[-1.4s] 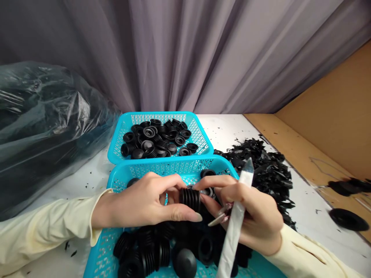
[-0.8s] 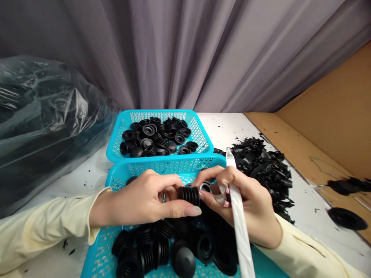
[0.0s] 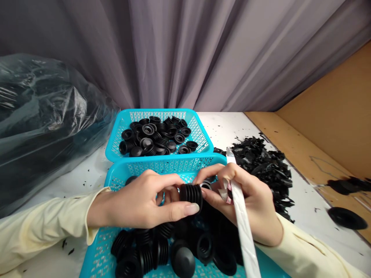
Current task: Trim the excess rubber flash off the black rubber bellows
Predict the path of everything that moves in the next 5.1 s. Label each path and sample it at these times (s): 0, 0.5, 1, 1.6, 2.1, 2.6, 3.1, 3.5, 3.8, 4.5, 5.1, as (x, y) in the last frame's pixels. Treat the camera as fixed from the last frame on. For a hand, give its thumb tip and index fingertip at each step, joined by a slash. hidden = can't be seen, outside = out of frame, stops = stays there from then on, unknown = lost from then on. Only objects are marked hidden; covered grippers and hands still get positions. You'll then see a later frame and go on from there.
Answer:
black ribbed rubber bellows: (191, 196) (189, 194) (187, 195) (187, 196) (187, 196) (199, 194) (191, 186) (191, 190) (192, 191) (190, 190) (180, 179)
knife with white taped handle: (243, 220) (249, 218) (255, 217) (253, 216) (249, 217) (285, 209) (255, 214) (250, 213) (250, 213) (256, 213) (259, 217)
pink thread snips: (227, 192) (234, 194) (237, 197) (235, 199) (229, 195) (229, 170) (238, 192) (237, 198) (237, 199) (243, 197) (242, 206)
left hand: (193, 208)/(184, 206) (189, 201)/(181, 201) (182, 201)/(177, 202) (181, 200)/(177, 205) (188, 202)/(178, 204) (182, 197)/(207, 180) (188, 198)/(190, 177) (191, 201)/(196, 182) (195, 203)/(194, 183) (190, 195)/(188, 184) (182, 186)/(179, 176)
right hand: (200, 189)/(227, 197) (203, 188)/(235, 196) (205, 189)/(242, 202) (201, 190)/(237, 203) (200, 190)/(230, 198) (199, 193)/(220, 182) (202, 187)/(238, 199) (203, 188)/(235, 203) (204, 190)/(235, 205) (205, 191)/(240, 203) (212, 194)/(233, 208)

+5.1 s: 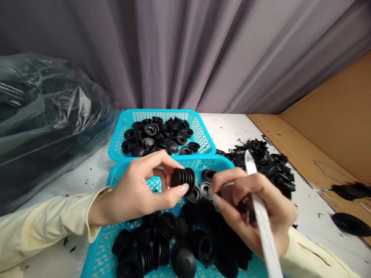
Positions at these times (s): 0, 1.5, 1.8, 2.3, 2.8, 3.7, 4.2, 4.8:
black ribbed rubber bellows: (183, 180) (188, 194) (183, 200) (179, 200) (180, 202) (175, 201) stops
knife with white taped handle: (263, 220) (246, 221) (244, 221) (283, 193) (278, 228) (274, 216) (271, 215) (266, 215)
pink thread snips: (245, 208) (200, 252) stops
left hand: (185, 187)/(182, 177) (186, 196)/(188, 194) (179, 197)/(187, 205) (175, 197)/(181, 201) (176, 207)/(178, 211) (176, 201)/(181, 206) (175, 202)/(180, 208) (174, 203)/(178, 207)
right hand: (215, 196)/(237, 210) (201, 195)/(226, 204) (197, 199)/(226, 204) (232, 170)/(206, 167) (212, 210)/(201, 216) (208, 203)/(198, 216) (207, 202)/(219, 225) (199, 202)/(209, 222)

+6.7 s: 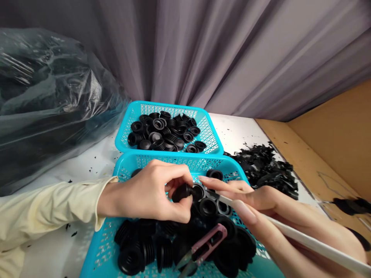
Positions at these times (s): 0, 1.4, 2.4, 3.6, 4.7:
black ribbed rubber bellows: (185, 192) (191, 189) (199, 196) (185, 171) (170, 170)
knife with white taped handle: (284, 229) (278, 229) (295, 232) (318, 225) (214, 228)
pink thread snips: (203, 248) (203, 248) (203, 248) (203, 248) (192, 250)
left hand: (185, 195)/(189, 195) (193, 195)/(194, 184) (200, 198)/(204, 190) (177, 155)/(204, 177) (185, 148)/(173, 184)
right hand: (228, 205)/(222, 216) (222, 198)/(211, 198) (241, 205)/(220, 200) (234, 200)/(224, 215) (206, 236)/(205, 253)

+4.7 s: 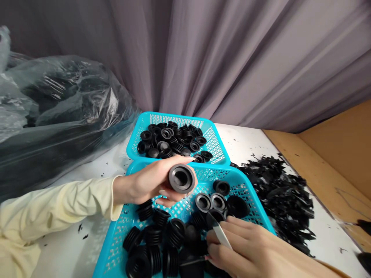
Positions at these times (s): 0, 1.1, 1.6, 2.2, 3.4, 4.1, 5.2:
black ribbed rubber bellows: (181, 178) (187, 209) (188, 205) (189, 208) (189, 217) (187, 224) (186, 197)
knife with white taped handle: (223, 239) (261, 230) (258, 233) (253, 235) (251, 235) (253, 237) (274, 240)
pink thread snips: (202, 259) (220, 207) (217, 205) (215, 205) (210, 210) (210, 215) (230, 206)
left hand: (195, 158)/(184, 192) (199, 191)/(185, 204) (197, 195)/(181, 202) (198, 195)/(184, 203) (200, 201)/(186, 217) (203, 210)/(183, 215) (196, 186)/(181, 199)
right hand: (215, 247)/(215, 265) (215, 216)/(222, 212) (213, 210)/(225, 216) (213, 211)/(221, 216) (213, 216)/(213, 215) (211, 222)/(209, 211) (225, 209)/(231, 219)

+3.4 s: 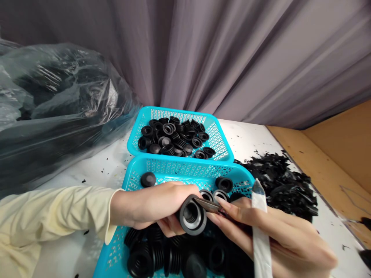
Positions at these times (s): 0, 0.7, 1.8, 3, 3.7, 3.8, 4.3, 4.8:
black ribbed rubber bellows: (192, 215) (191, 223) (189, 195) (199, 195) (191, 193) (192, 193) (193, 204) (193, 205)
knife with white taped handle: (261, 236) (263, 238) (287, 241) (285, 238) (289, 239) (286, 237) (285, 241) (284, 241)
pink thread snips: (216, 208) (216, 213) (237, 204) (232, 199) (232, 201) (231, 202) (229, 211) (228, 214)
left hand: (204, 199)/(190, 215) (208, 208)/(186, 213) (200, 183)/(184, 196) (207, 168)/(216, 199) (202, 191)/(206, 191) (202, 192)/(205, 192) (208, 207)/(206, 201) (206, 209)/(206, 205)
right hand: (218, 214)/(219, 213) (216, 220)/(214, 209) (231, 207)/(239, 218) (225, 203)/(233, 208) (224, 206)/(233, 208) (222, 207)/(232, 211) (222, 217)/(229, 222) (221, 219)/(227, 221)

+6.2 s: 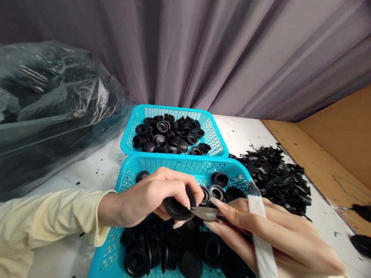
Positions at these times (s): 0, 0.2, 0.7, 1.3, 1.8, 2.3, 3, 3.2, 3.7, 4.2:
black ribbed rubber bellows: (180, 205) (179, 203) (179, 200) (181, 198) (180, 194) (180, 194) (180, 197) stops
knife with white taped handle: (261, 238) (258, 232) (256, 227) (258, 228) (263, 227) (260, 228) (261, 230) stops
pink thread snips: (214, 215) (213, 211) (213, 206) (213, 205) (216, 203) (215, 202) (216, 205) stops
left hand: (192, 201)/(196, 210) (191, 199)/(195, 208) (191, 196)/(192, 204) (191, 194)/(192, 200) (191, 191)/(191, 195) (191, 192)/(191, 197) (193, 196)/(193, 201) stops
right hand: (213, 214)/(208, 210) (213, 215)/(211, 210) (207, 212)/(215, 216) (209, 209)/(214, 212) (211, 208)/(216, 210) (212, 206)/(216, 210) (215, 211)/(214, 208) (214, 207)/(216, 205) (215, 209)/(215, 208) (214, 209)/(213, 209)

